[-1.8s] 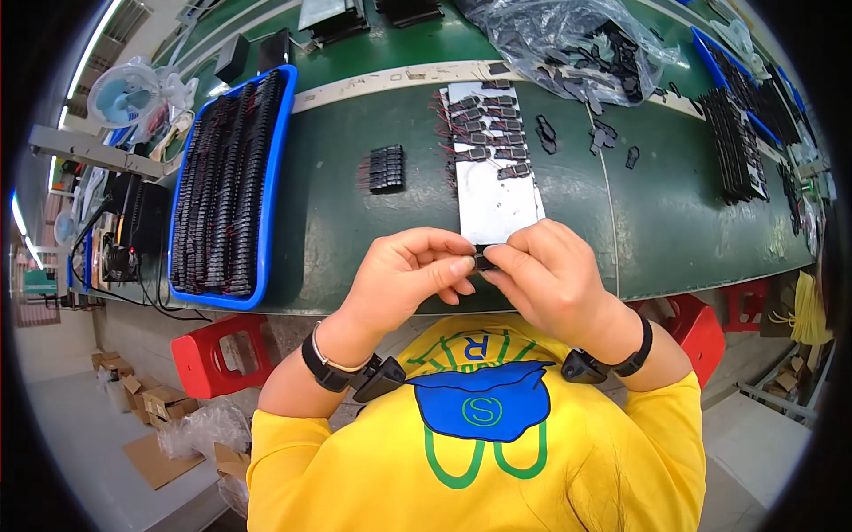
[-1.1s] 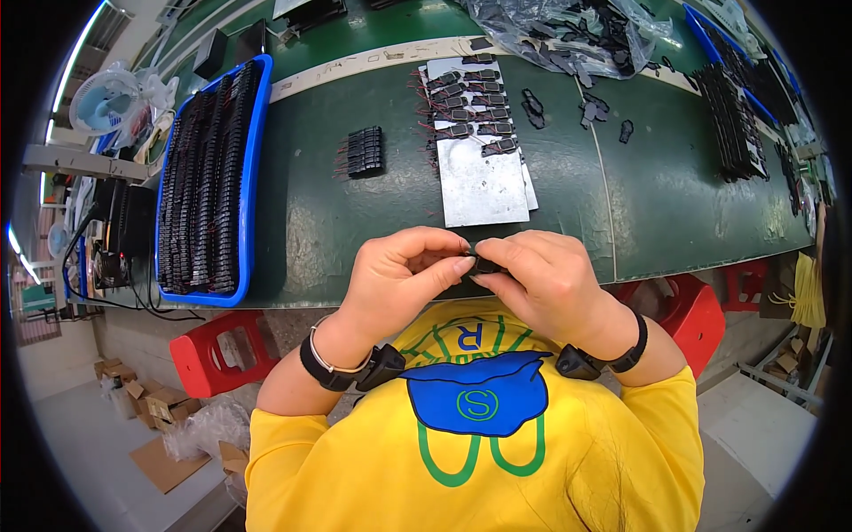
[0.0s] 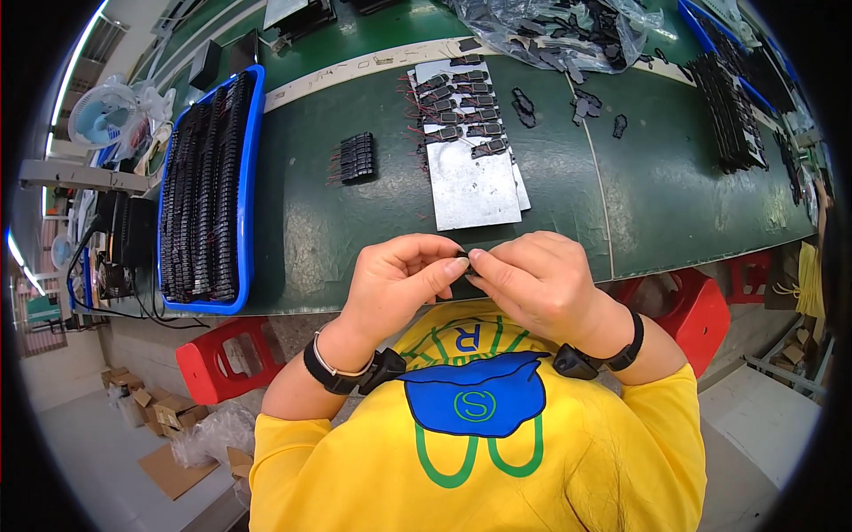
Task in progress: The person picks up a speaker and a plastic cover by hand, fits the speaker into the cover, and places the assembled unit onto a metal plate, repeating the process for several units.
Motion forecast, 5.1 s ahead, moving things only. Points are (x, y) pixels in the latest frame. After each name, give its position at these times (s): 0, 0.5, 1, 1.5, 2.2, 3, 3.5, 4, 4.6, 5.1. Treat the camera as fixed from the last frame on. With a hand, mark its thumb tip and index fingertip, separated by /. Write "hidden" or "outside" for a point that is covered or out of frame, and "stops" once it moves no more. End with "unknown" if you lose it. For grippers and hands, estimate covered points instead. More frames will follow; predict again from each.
small black speaker with red wires: (470, 263) (466, 268) (464, 274) (448, 288) (470, 261) (475, 261) (473, 265) (474, 268) (471, 274) (467, 279)
black plastic cover: (523, 106) (523, 106) (523, 106) (546, 141) (576, 157) (483, 264) (481, 267) (481, 270) (474, 275) (468, 279)
left hand: (453, 261)/(457, 253) (449, 254)/(459, 260) (431, 257)/(441, 257) (414, 271)/(422, 271) (434, 247)/(442, 248) (452, 249)/(468, 249) (454, 254)/(468, 256) unknown
right hand: (486, 276)/(481, 259) (493, 281)/(483, 269) (537, 124)/(539, 100) (563, 148)/(554, 133) (587, 165)/(585, 145) (504, 278)/(497, 254) (504, 278)/(496, 255) (504, 285)/(499, 259) (495, 282)/(488, 260) (479, 299)/(477, 270)

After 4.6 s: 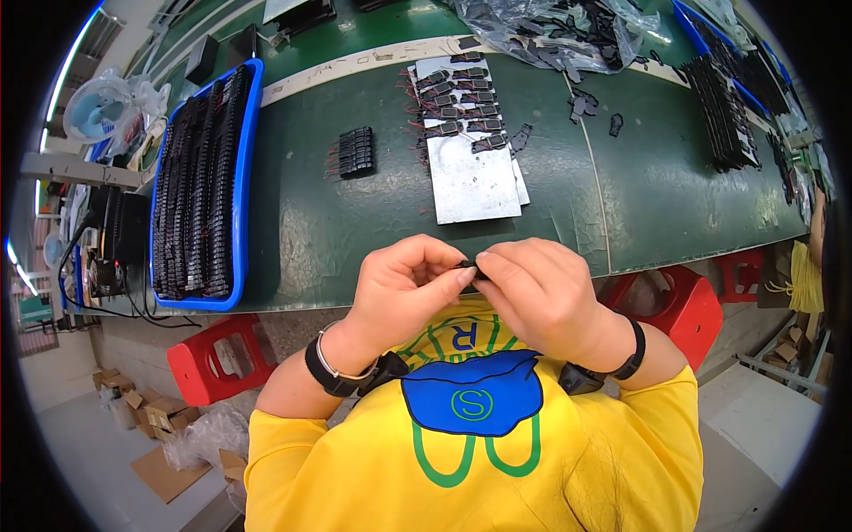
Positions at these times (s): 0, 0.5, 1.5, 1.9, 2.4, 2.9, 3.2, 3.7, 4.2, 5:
small black speaker with red wires: (471, 267) (469, 272) (469, 271) (396, 219) (365, 185) (358, 178) stops
black plastic cover: (474, 269) (469, 272) (470, 271) (398, 217) (365, 186) (358, 178) stops
small black speaker with red wires: (445, 129) (445, 129) (445, 129) (445, 129) (445, 129) (447, 127) (451, 127) (435, 234) (461, 248) (452, 247)
left hand: (462, 277)/(462, 265) (449, 283)/(447, 265) (444, 282)/(450, 249) (374, 226)/(387, 213) (354, 197)/(353, 181) (350, 194)/(341, 174) (383, 236)/(375, 217) (416, 229)/(426, 222) (439, 255)/(442, 239) (430, 244)/(443, 240)
right hand: (495, 276)/(489, 254) (480, 293)/(477, 264) (481, 283)/(474, 260) (522, 234)/(508, 212) (555, 194)/(551, 183) (472, 143)/(470, 128) (454, 140)/(450, 123) (449, 243)/(439, 221) (468, 263)/(463, 236) (471, 270)/(471, 254)

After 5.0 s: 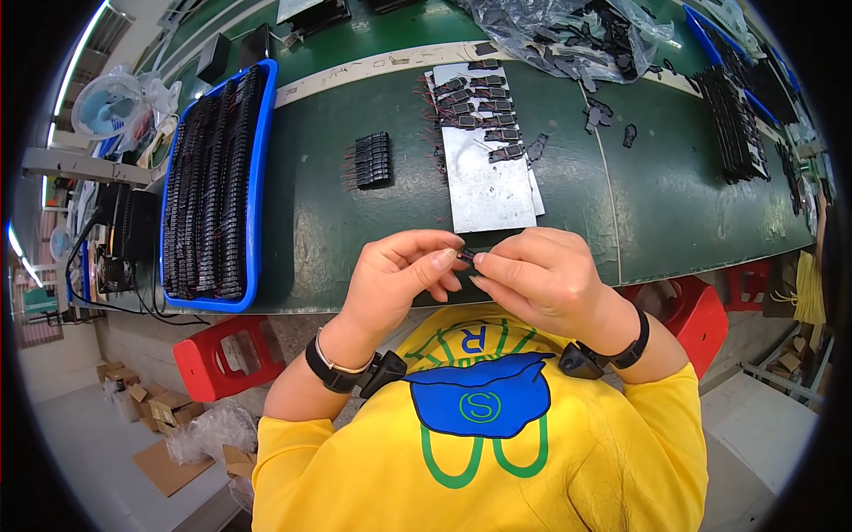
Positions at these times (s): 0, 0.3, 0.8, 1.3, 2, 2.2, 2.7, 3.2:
small black speaker with red wires: (469, 257) (469, 267) (467, 267) (468, 288) (474, 283) (472, 284) (482, 257) (482, 255)
black plastic cover: (537, 148) (537, 148) (537, 148) (537, 151) (587, 170) (590, 172) (594, 186) (498, 260)
left hand: (446, 252)/(458, 248) (453, 250)/(460, 254) (447, 252)/(455, 258) (433, 264)/(442, 268) (440, 261)/(450, 264) (439, 261)/(446, 265) (446, 242)/(454, 247) (459, 240)/(469, 247)
right hand: (486, 279)/(487, 264) (489, 279)/(488, 271) (494, 282)/(493, 271) (543, 158)/(531, 135) (604, 186)/(594, 163) (604, 185)/(597, 160) (595, 209)/(597, 185) (513, 276)/(508, 254)

